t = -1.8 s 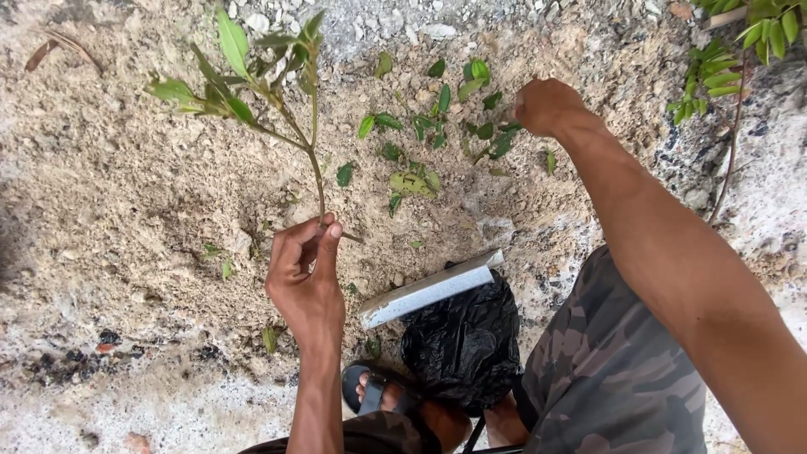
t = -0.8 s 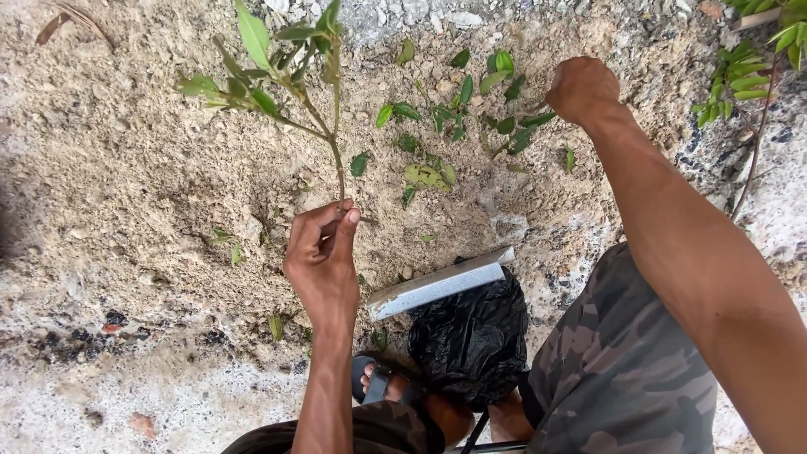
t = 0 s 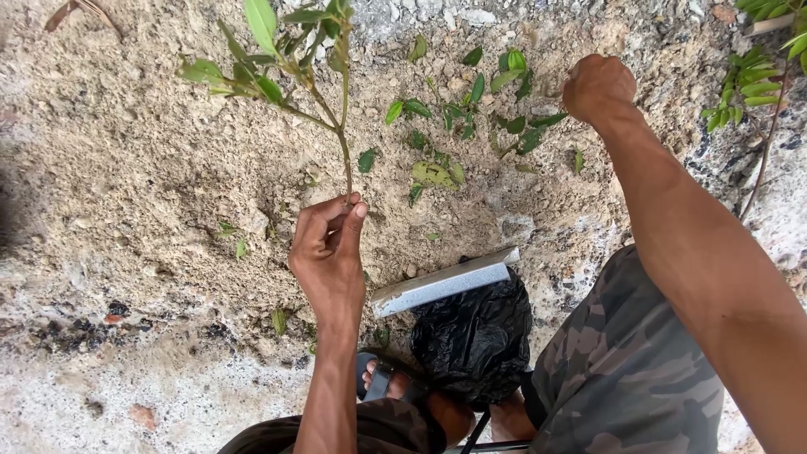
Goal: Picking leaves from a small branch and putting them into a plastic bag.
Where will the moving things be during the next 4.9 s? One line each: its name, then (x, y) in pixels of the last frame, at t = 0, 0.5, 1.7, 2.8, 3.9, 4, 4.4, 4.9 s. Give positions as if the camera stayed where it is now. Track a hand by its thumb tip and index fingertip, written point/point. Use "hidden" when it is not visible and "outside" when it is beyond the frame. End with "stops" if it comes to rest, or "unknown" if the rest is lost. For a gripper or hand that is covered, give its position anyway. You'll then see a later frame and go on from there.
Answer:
right hand: (574, 87)/(584, 102) (563, 77)/(566, 70) (550, 96)/(556, 101) (555, 88)/(549, 92) (555, 70)/(570, 60) (556, 78)/(552, 77) (554, 97)/(558, 100) (556, 91)/(555, 94)

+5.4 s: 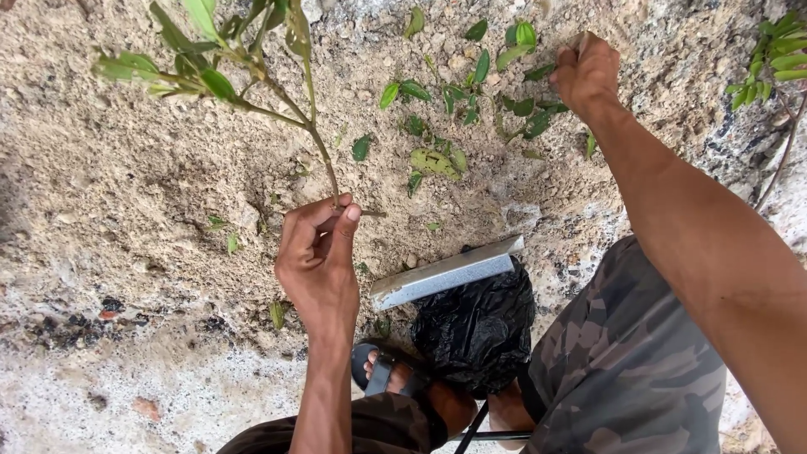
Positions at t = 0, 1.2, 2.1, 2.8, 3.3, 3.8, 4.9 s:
small leafy branch: (274, 87) (274, 90) (277, 89) (281, 91) (273, 88) (278, 91) (294, 76)
left hand: (352, 214)/(346, 204) (359, 225)/(350, 212) (362, 223)/(353, 212) (363, 221)/(355, 213) (361, 227)/(352, 214) (361, 224)/(353, 212) (367, 233)/(355, 217)
right hand: (566, 64)/(563, 58) (584, 66)/(584, 57) (565, 68)/(570, 68) (572, 57)/(574, 49) (568, 69)/(567, 75) (565, 66)/(564, 74) outside

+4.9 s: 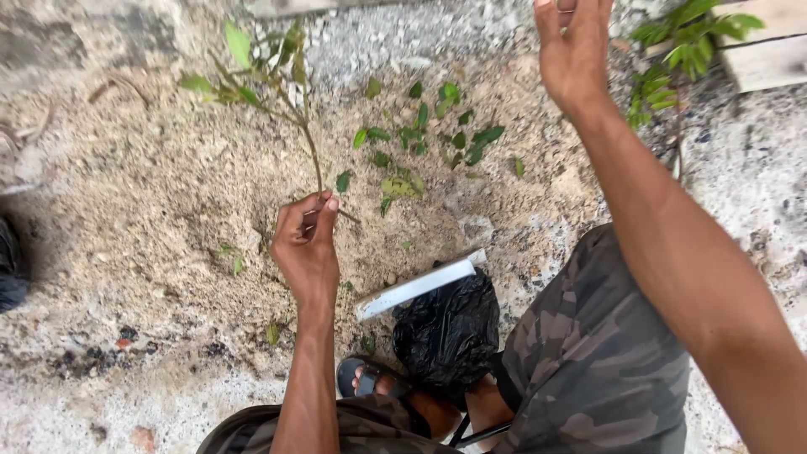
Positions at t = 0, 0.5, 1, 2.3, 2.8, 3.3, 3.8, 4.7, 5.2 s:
small leafy branch: (282, 98) (263, 117) hidden (421, 157) (388, 204) (387, 205) (388, 202) (391, 206) (370, 213)
left hand: (333, 204)/(325, 193) (326, 229)/(309, 218) unknown
right hand: (544, 0)/outside (459, 149)/(469, 106) (515, 148)/(531, 108) (432, 198)/(425, 196) (412, 235)/(404, 230) (424, 213)/(416, 192) (418, 222)/(412, 204) (414, 220)/(412, 210) (407, 222)/(396, 215)

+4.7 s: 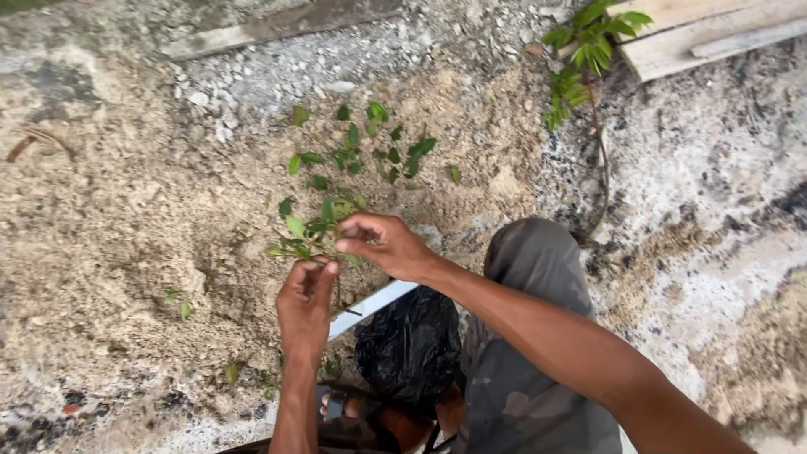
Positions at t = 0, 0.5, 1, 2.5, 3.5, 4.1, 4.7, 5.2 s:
small leafy branch: (318, 237) (306, 245) (309, 245) (299, 250) (312, 240) (268, 242) (265, 234) (251, 234)
single green leaf: hidden (338, 265) (337, 263) (337, 265) hidden (422, 126) hidden hidden
left hand: (337, 265)/(335, 266) (320, 270)/(327, 280) unknown
right hand: (342, 248)/(340, 238) (337, 251)/(329, 243) (340, 255)/(335, 246) (338, 258)/(333, 249) (349, 256)/(349, 253) (419, 119)/(418, 116) (379, 180)/(374, 179) (377, 200)/(375, 197)

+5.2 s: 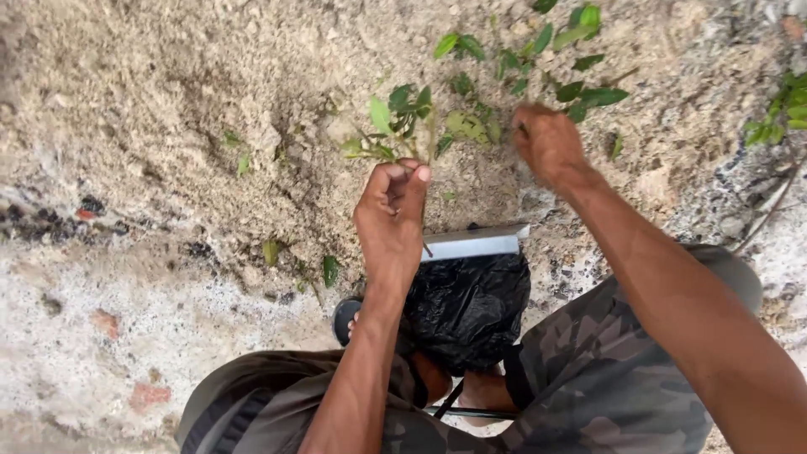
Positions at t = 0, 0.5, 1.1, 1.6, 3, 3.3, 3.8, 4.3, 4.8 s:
small leafy branch: (401, 132) (391, 124) (393, 121) (389, 120) (386, 118) (387, 116) (386, 116) (389, 119) (433, 141)
left hand: (425, 172)/(424, 169) (416, 163)/(416, 161) (416, 159)/(416, 158) (414, 157)/(413, 158) (412, 155)/(410, 156) (413, 154)/(411, 157) (412, 154)/(410, 156) (416, 156)/(414, 155) (455, 189)/(454, 183)
right hand: (515, 138)/(514, 133) (519, 144)/(514, 143) (522, 145)/(518, 146) (518, 148)/(510, 148) (515, 144)/(509, 144) (516, 142)/(508, 145) (514, 142)/(510, 140) (540, 127)/(532, 115) (548, 164)/(537, 152)

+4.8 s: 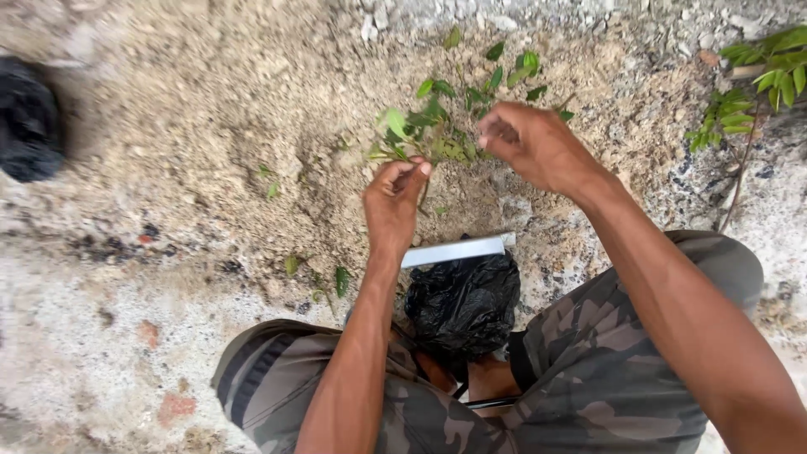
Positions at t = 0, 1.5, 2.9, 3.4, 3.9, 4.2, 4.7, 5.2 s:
small leafy branch: (409, 136) (445, 172) (478, 158) (486, 201) (472, 175) (490, 180) (489, 144) (498, 129)
left hand: (428, 171)/(427, 167) (447, 202)/(448, 204) unknown
right hand: (491, 144)/(484, 138) (449, 217)/(446, 207) (486, 208)/(472, 211) (463, 221)/(476, 244) (477, 229)/(473, 237) (479, 228)/(483, 244) (464, 224)/(464, 223) (483, 194)/(472, 205)

